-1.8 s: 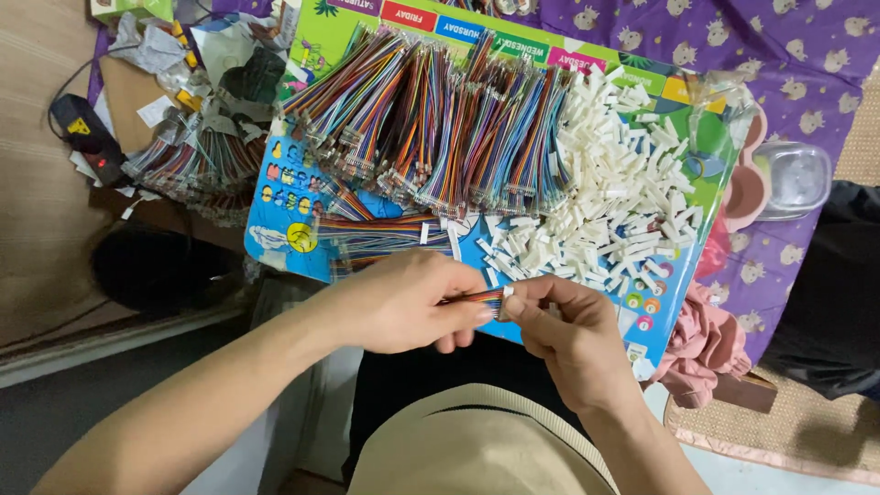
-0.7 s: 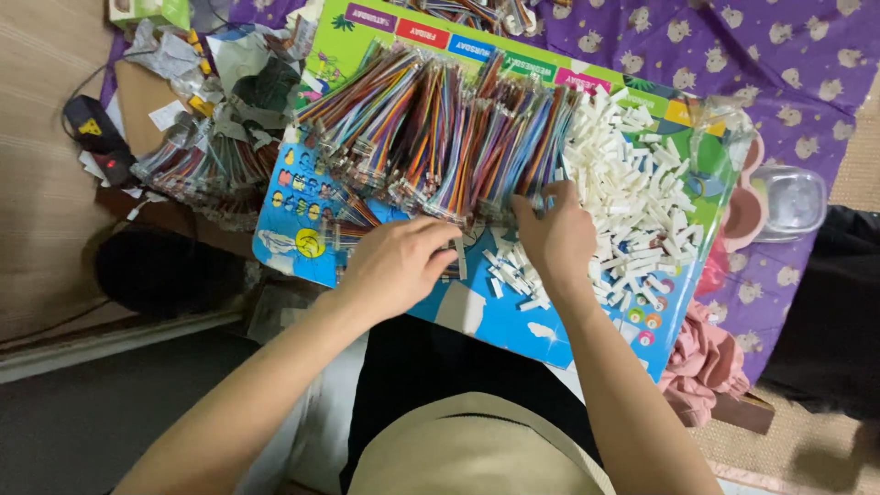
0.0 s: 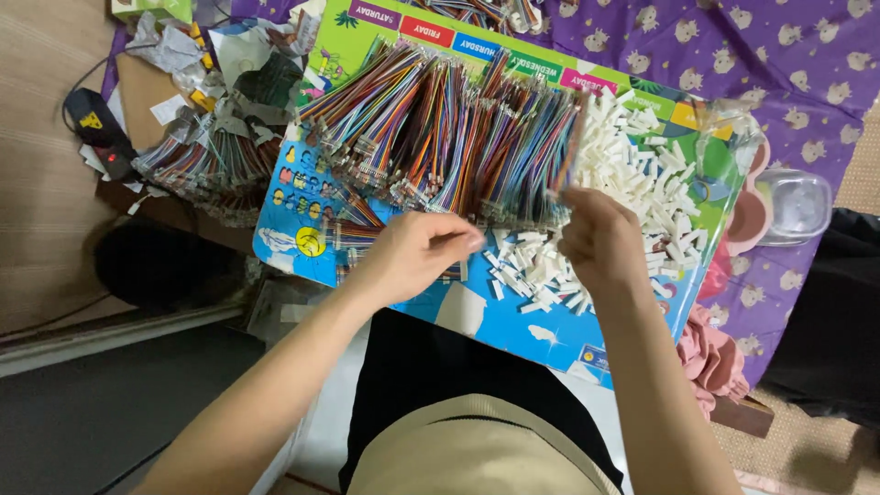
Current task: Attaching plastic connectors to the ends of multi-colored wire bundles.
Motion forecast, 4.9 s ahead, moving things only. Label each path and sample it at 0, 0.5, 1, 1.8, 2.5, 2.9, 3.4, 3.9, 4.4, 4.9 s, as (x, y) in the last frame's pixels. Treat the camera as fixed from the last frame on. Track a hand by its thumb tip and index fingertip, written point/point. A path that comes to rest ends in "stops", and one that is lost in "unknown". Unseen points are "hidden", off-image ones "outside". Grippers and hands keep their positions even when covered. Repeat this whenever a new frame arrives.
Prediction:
multi-colored wire bundle: (571, 151) (521, 196) (510, 196) (497, 319) (489, 290) (468, 326) (452, 335) (441, 324) stops
white plastic connector: hidden hidden hidden hidden (562, 301) (539, 287) (520, 308) (530, 316) (527, 318) (530, 324)
left hand: (475, 238)/(483, 239) (537, 255)/(534, 279) (544, 250)/(542, 262) (553, 288)/(537, 306) (530, 280)/(529, 302) (524, 322)/(510, 345) (515, 337)/(504, 349) (511, 331)/(493, 342) stops
right hand: (563, 194)/(566, 210) (514, 276)/(516, 299) (516, 284)/(522, 305) (558, 249)/(548, 282) (572, 256)/(533, 244) (541, 302)/(527, 271) (528, 320)/(517, 306) (540, 320)/(526, 306) (537, 325)/(524, 310) (538, 329)/(528, 316)

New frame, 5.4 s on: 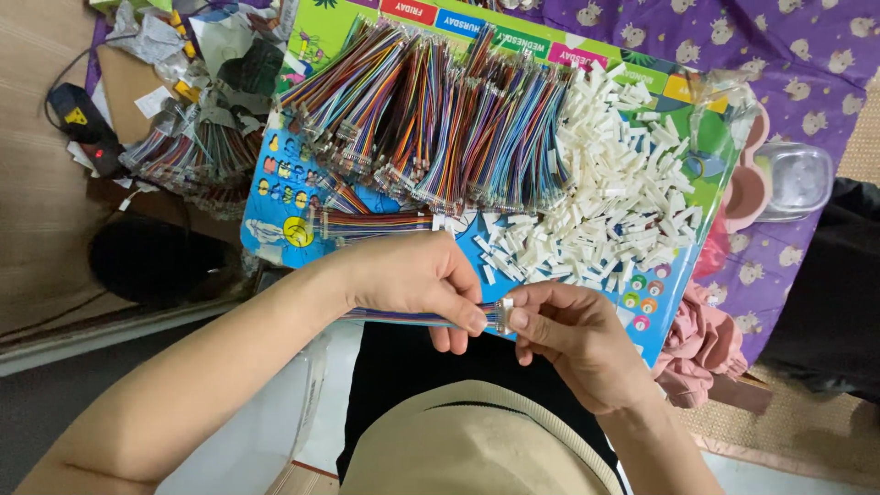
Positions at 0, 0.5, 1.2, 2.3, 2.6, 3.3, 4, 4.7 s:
multi-colored wire bundle: (418, 318) (413, 327) (418, 311) (443, 311) (448, 322) (442, 309) (388, 253) (367, 258)
multi-colored wire bundle: hidden hidden hidden hidden hidden hidden (490, 143) (536, 183)
white plastic connector: (507, 313) (501, 317) (504, 301) (512, 299) (512, 301) (508, 296) hidden hidden
left hand: (486, 328)/(464, 337) (485, 327)/(465, 341) (487, 319)/(464, 343) (476, 274)/(454, 300) (471, 296)/(449, 314) (478, 282)/(461, 303) (445, 242)/(449, 228) (544, 258)/(543, 267)
right hand: (516, 318)/(506, 307) (501, 321)/(498, 320) (499, 315)/(501, 314) (516, 302)/(510, 298) (515, 305)/(511, 300) (508, 299)/(505, 300) (476, 190)/(496, 198) (518, 273)/(527, 304)

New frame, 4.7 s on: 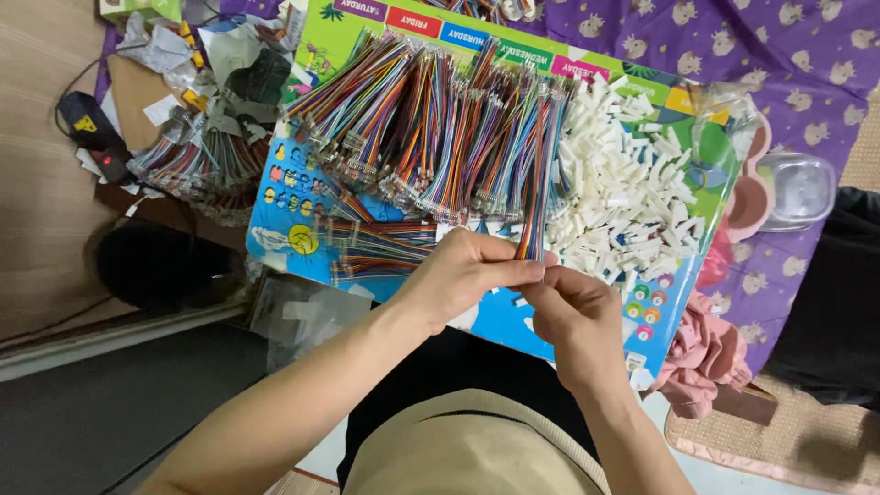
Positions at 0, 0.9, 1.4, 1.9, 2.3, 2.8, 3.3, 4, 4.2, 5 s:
multi-colored wire bundle: (539, 193) (496, 327) (498, 283) (483, 345) (462, 314) (455, 321) (437, 330) (432, 329) (427, 327) (439, 330)
white plastic connector: hidden hidden hidden hidden hidden (534, 292) (536, 305) (529, 314) (526, 316) (512, 318)
left hand: (547, 267)/(547, 276) (540, 292)/(529, 306) (542, 286)/(473, 301) (540, 298)/(497, 316) (526, 285)/(521, 312) (515, 311)/(514, 331) (515, 325)/(499, 345) (508, 327)/(489, 343) (506, 328)/(484, 341) (491, 319)/(474, 349)
right hand: (522, 282)/(530, 313) (552, 250)/(546, 279) (560, 268)/(550, 268) (554, 266)/(535, 298) (556, 276)/(560, 288) (535, 311)/(528, 284) (545, 321)/(535, 302) (540, 326)/(528, 307) (536, 328)/(528, 312) (509, 325)/(510, 325)

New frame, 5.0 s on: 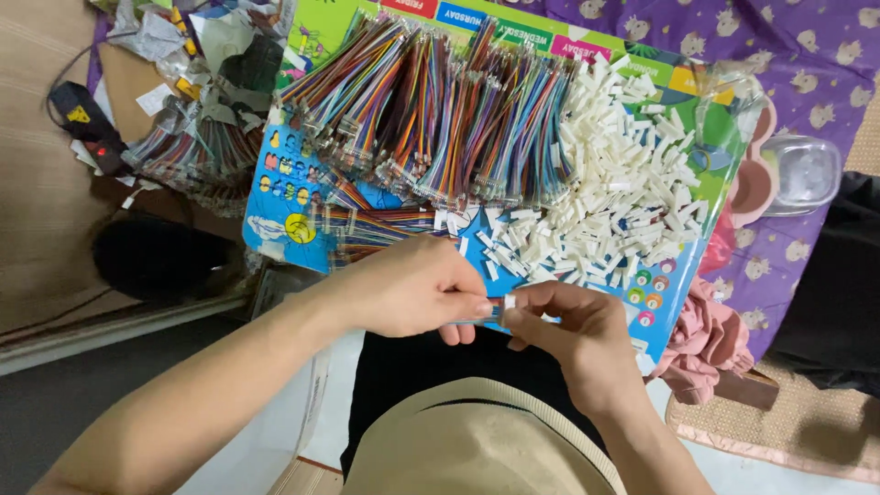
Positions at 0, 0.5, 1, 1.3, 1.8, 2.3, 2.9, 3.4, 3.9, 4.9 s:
multi-colored wire bundle: (433, 316) (441, 287) (432, 285) (408, 247) (358, 253) (358, 253) (358, 253) (358, 253) hidden hidden
multi-colored wire bundle: hidden hidden hidden hidden hidden (485, 66) (578, 175) (512, 193) (491, 239) (493, 262)
white plastic connector: (510, 304) (516, 282) (497, 280) (462, 246) (466, 246) (466, 246) hidden hidden hidden hidden
handful of white plastic connectors: hidden hidden hidden (670, 246) (648, 220) (646, 219) (565, 275) hidden hidden hidden
left hand: (489, 305)/(472, 336) (490, 292)/(459, 310) (476, 289)/(461, 301) (424, 238)/(426, 234) (486, 208)/(484, 201) (500, 68)/(501, 70) (527, 239)/(538, 213) (526, 240)/(516, 259) (510, 176)/(526, 179) (509, 191)/(527, 200)
right hand: (507, 312)/(509, 311) (513, 296)/(511, 296) (495, 290)/(497, 290) (651, 233)/(689, 213) (639, 189)/(641, 196) (671, 187)/(659, 177) (540, 235)/(538, 264) (491, 288)/(506, 306) (480, 328)/(468, 342) (494, 346)/(488, 361)

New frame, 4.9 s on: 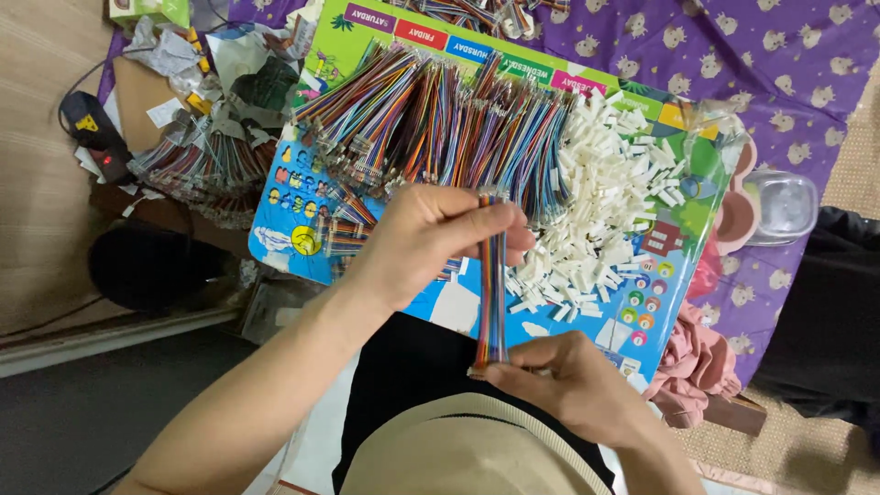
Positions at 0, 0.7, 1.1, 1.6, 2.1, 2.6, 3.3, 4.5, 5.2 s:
multi-colored wire bundle: (492, 282) (492, 332) (487, 342) (484, 332) (478, 336) (478, 341) (474, 340) (478, 351) (475, 320)
handful of white plastic connectors: hidden (612, 291) (606, 294) (604, 301) (596, 312) (581, 342) (576, 337) (580, 322) (552, 332)
left hand: (510, 216)/(525, 225) (547, 294)/(523, 321) (544, 305)/(530, 328) (536, 300)/(492, 321) (532, 300)/(475, 318) (533, 301)/(503, 329) (534, 302)/(508, 330) (536, 310)/(525, 335) (519, 268)/(524, 292)
right hand: (490, 364)/(484, 379) (556, 274)/(551, 273) (552, 284)/(547, 282) (556, 280)/(543, 273) (553, 282)/(542, 288) (555, 276)/(575, 313) (549, 274)/(564, 298) (537, 273)/(534, 296) (549, 279)/(536, 308)

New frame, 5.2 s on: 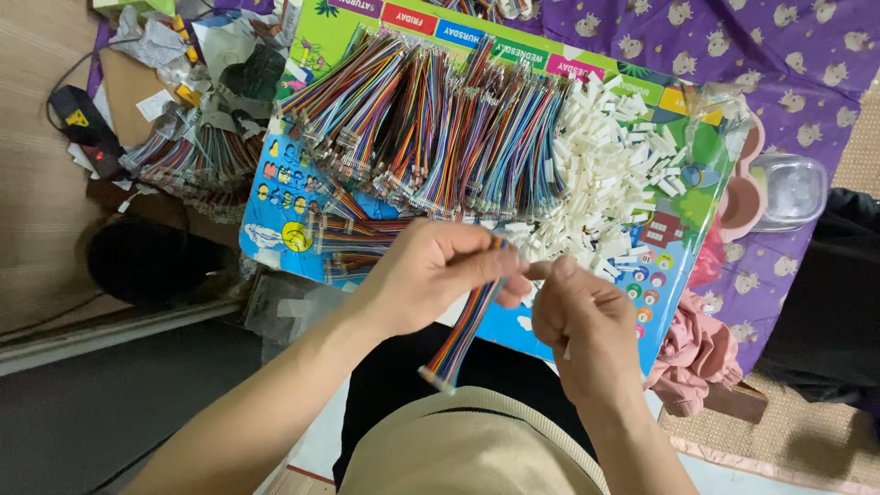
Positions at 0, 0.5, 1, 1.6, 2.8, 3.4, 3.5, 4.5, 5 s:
multi-colored wire bundle: (473, 313) (484, 283) (518, 239) (496, 283) (475, 346) (470, 313) (464, 320) (445, 315) (446, 315)
handful of white plastic connectors: (555, 323) (538, 329) (547, 329) hidden (603, 290) (576, 336) hidden hidden hidden
left hand: (519, 259)/(524, 284) (505, 215)/(521, 233) (532, 281)/(482, 308) (517, 228)/(524, 237) (548, 298)/(538, 317) (525, 307)/(524, 322) (524, 323)/(522, 334) (523, 321)/(512, 328) (518, 320)/(516, 324)
right hand: (550, 269)/(537, 299) (486, 325)/(477, 319) (495, 316)/(510, 345) (489, 346)/(486, 359) (546, 267)/(537, 270) (546, 291)/(523, 254) (537, 288)/(529, 275) (549, 318)/(539, 293) (548, 318)/(539, 296)

